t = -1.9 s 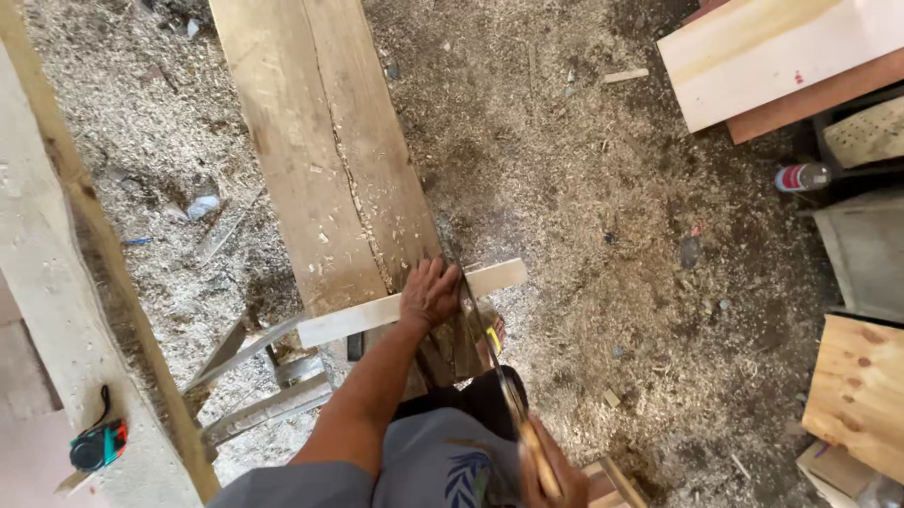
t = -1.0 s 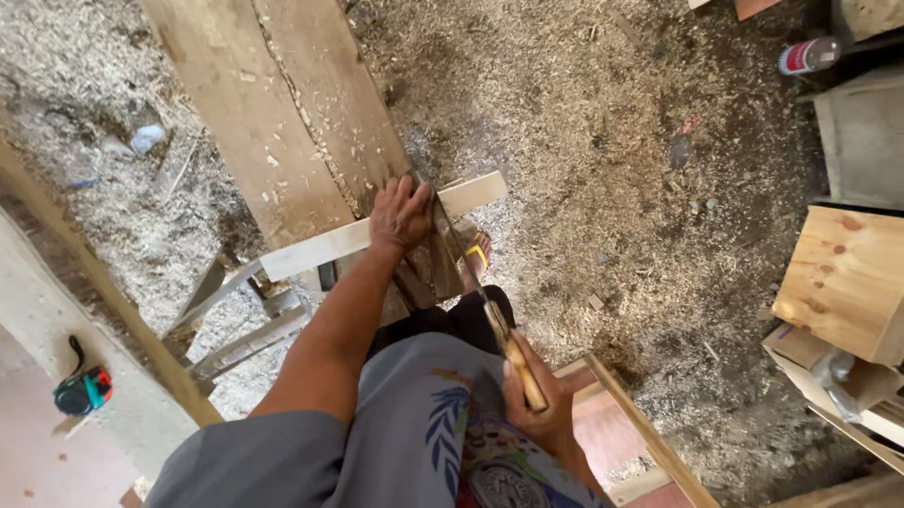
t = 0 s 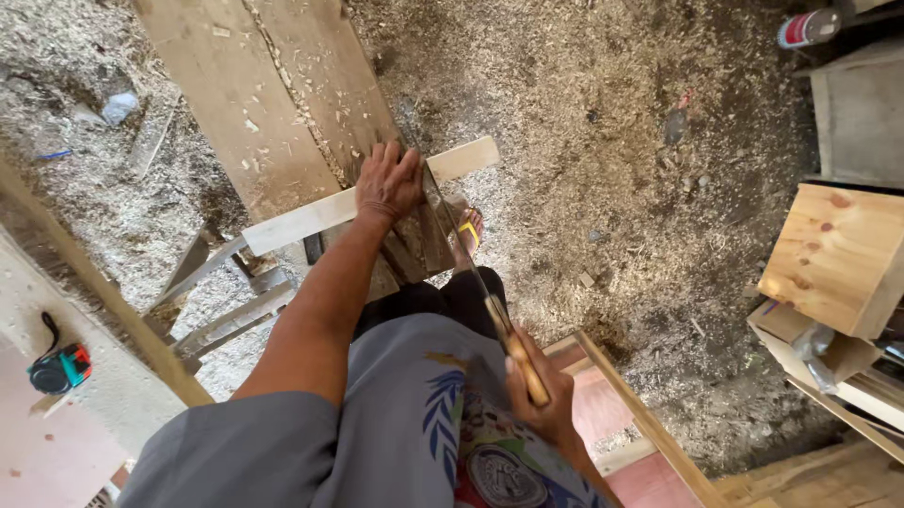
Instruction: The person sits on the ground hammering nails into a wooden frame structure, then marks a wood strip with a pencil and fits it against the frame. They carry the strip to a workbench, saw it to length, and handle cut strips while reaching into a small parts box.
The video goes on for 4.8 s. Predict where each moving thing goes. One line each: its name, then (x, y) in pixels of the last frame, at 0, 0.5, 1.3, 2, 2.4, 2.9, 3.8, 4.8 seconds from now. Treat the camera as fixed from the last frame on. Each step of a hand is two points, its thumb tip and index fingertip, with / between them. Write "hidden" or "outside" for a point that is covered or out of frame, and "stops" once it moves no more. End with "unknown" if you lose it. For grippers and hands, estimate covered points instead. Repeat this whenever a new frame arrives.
hand saw with wooden handle: (476, 275) (454, 189) (324, 172) (324, 172) hidden hidden hidden hidden
short flat pale wood plank: (336, 210) (339, 193) (354, 238) (291, 360) (316, 414) (302, 454) outside outside
left hand: (422, 162)/(411, 162) (435, 170)/(419, 133) (238, 221)/(247, 229) (294, 363)/(301, 354) (309, 418)/(320, 404) (268, 468)/(295, 442) outside outside
right hand: (511, 357)/(519, 322) (459, 225)/(475, 191) (374, 228)/(358, 210) (327, 348)/(330, 335) (318, 394)/(326, 369) (294, 435)/(293, 420) outside outside

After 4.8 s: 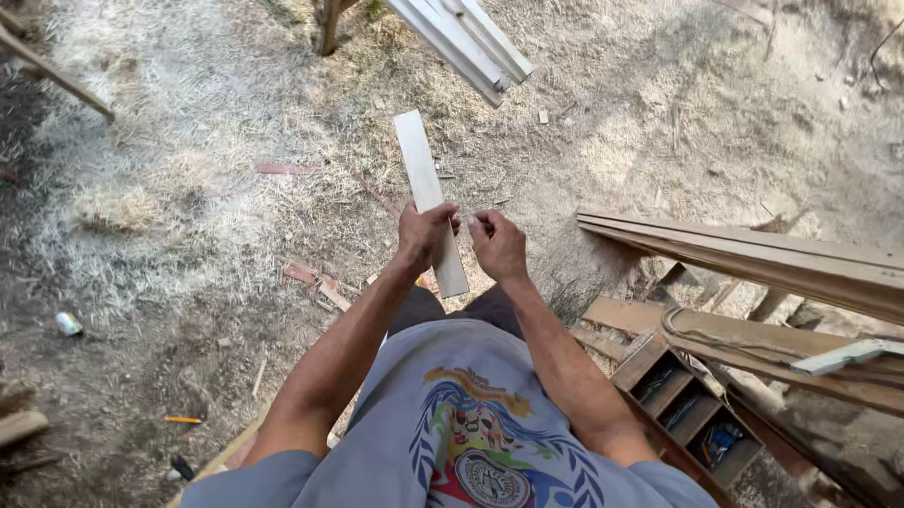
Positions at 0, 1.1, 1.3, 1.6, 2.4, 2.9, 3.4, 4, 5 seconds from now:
short flat pale wood plank: (429, 202) (435, 149) (435, 150) (430, 152) (416, 163) (417, 155) (415, 151) (405, 129) (409, 124)
long narrow pale wood strip: (492, 31) outside outside outside stops
long pale wood strip with knots: (445, 49) (445, 49) (445, 49) (445, 49) (376, 34) (373, 28) (366, 28) (370, 17) (354, 4)
left hand: (452, 206)/(437, 205) (455, 138)/(440, 144) (454, 139)/(436, 147) (450, 142)/(433, 151) (430, 145)/(417, 157) (434, 139)/(419, 151) (429, 136)/(418, 146) (413, 119)/(420, 123) (417, 110)/(426, 116)
right hand: (471, 219)/(477, 218) (498, 143)/(495, 132) (511, 133)/(508, 129) (506, 137)/(506, 136) (453, 155)/(442, 151) (452, 164)/(455, 159) (451, 168)/(459, 155) (441, 144)/(438, 123) (455, 167)/(438, 155)

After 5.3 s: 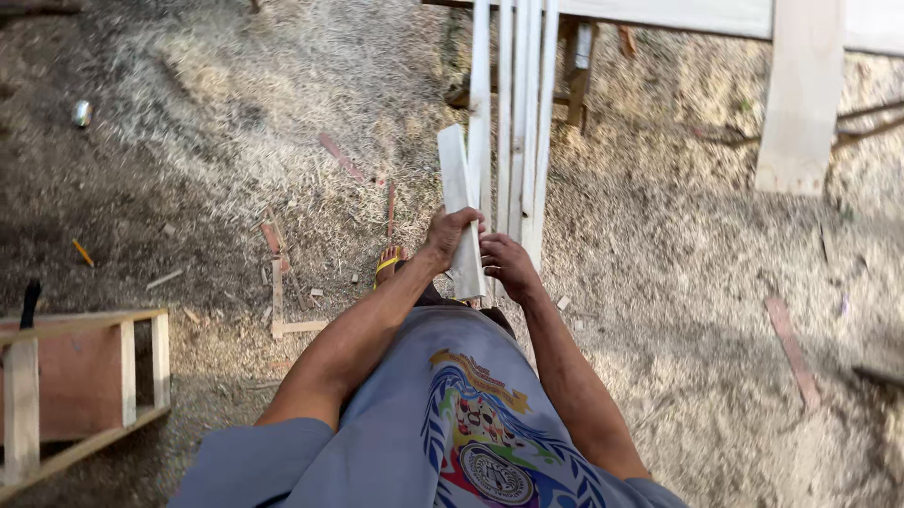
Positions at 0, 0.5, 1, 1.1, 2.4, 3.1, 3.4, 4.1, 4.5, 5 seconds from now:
short flat pale wood plank: (460, 212) (481, 204) (475, 222) (473, 228) (526, 307) (518, 294) (500, 243) (519, 291) (542, 391) (588, 437)
long pale wood strip with knots: (480, 106) (507, 47) (502, 105) (494, 100) (524, 121) (500, 132) (504, 86) (490, 73) hidden hidden
left hand: (478, 215)/(477, 214) (499, 200)/(498, 191) (488, 209)/(511, 215) (488, 220)/(508, 227) (511, 329)/(524, 321) (509, 310)/(521, 301) (499, 257)/(506, 252) (516, 307)/(520, 303) (532, 405)/(538, 402) (583, 452)/(582, 435)
right hand: (485, 239)/(478, 240) (487, 194)/(483, 203) (503, 218)/(509, 209) (507, 231)/(517, 221) (509, 387)/(507, 379) (489, 350)/(512, 352) (489, 278)/(495, 275) (525, 317)/(532, 317) (538, 422)/(543, 423) (583, 467)/(581, 464)

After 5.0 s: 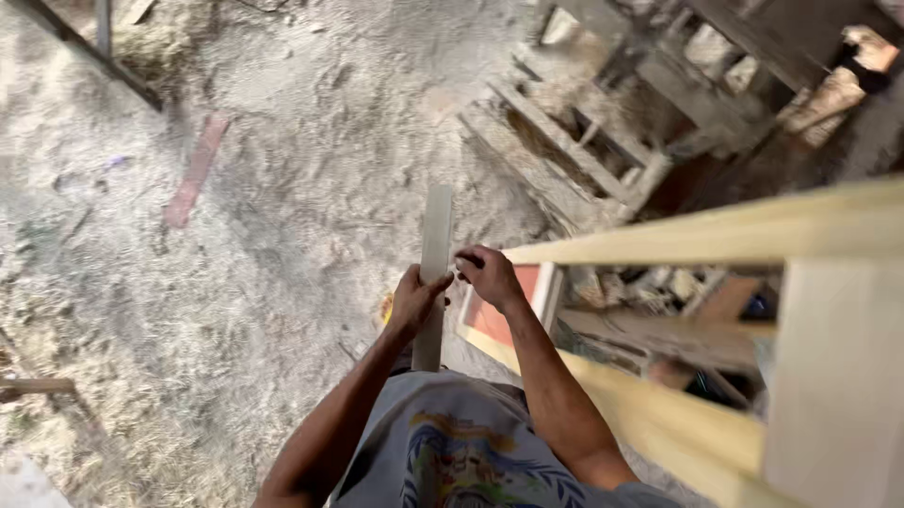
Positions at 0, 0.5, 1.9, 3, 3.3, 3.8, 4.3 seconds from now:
short flat pale wood plank: (434, 277) (407, 183) outside outside outside outside outside
left hand: (449, 275)/(437, 276) (420, 178)/(406, 183) outside outside outside outside outside
right hand: (457, 262)/(457, 258) (434, 181)/(433, 179) outside outside outside outside outside

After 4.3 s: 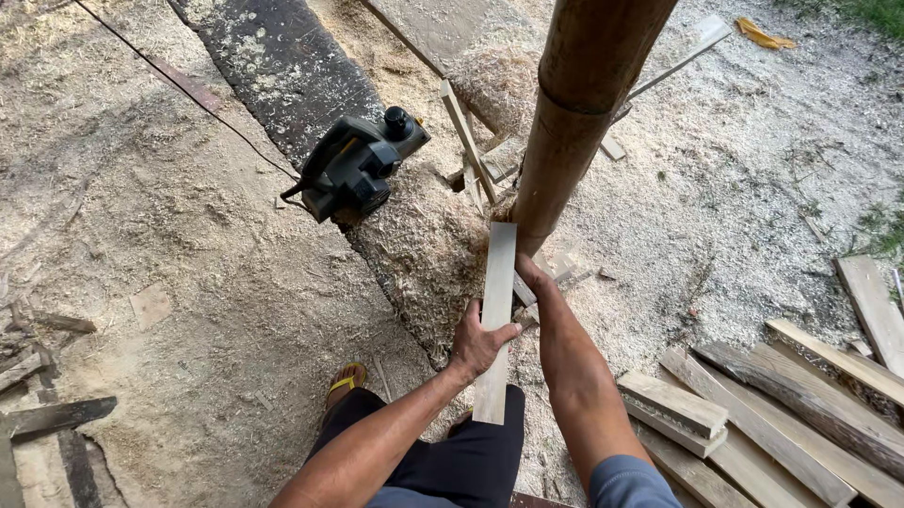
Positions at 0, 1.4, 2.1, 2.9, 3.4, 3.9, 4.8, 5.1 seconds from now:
short flat pale wood plank: (496, 322) (463, 302) (221, 268) (15, 240) outside outside outside outside
thin medium-length wood stick: (523, 288) (491, 263) (173, 248) (31, 229) outside outside outside outside
left hand: (519, 325)/(497, 309) (481, 311)/(470, 299) (246, 276)/(236, 261) (5, 223)/(21, 229) outside outside outside outside
right hand: (482, 238)/(470, 247) (466, 269)/(480, 262) (176, 168)/(190, 190) (164, 212)/(174, 209) outside outside outside outside

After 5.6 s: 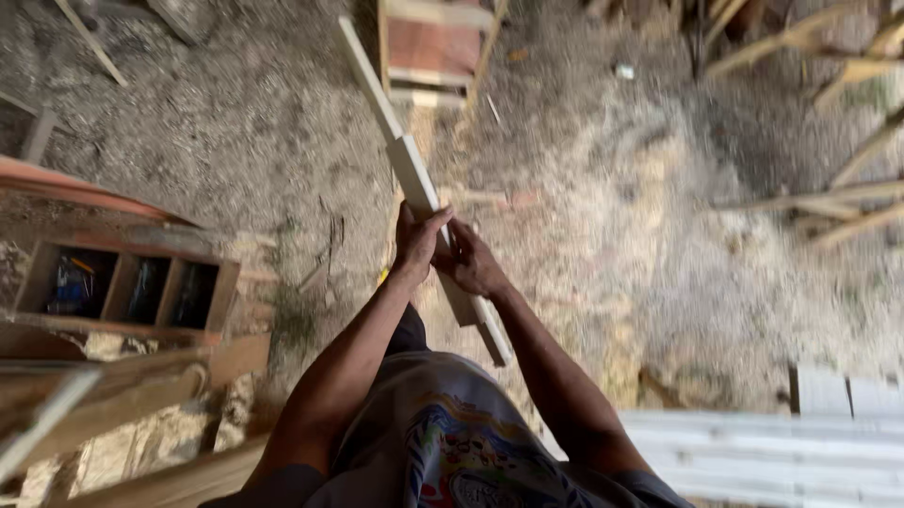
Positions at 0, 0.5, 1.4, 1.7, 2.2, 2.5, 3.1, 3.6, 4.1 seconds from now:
short flat pale wood plank: (431, 226) (361, 140) (283, 10) outside outside outside outside outside outside
thin medium-length wood stick: (421, 190) (341, 81) outside outside outside outside outside outside outside
left hand: (449, 209)/(428, 199) (365, 122)/(350, 110) outside outside outside outside outside outside outside
right hand: (432, 258)/(440, 214) (379, 127)/(375, 140) outside outside outside outside outside outside outside

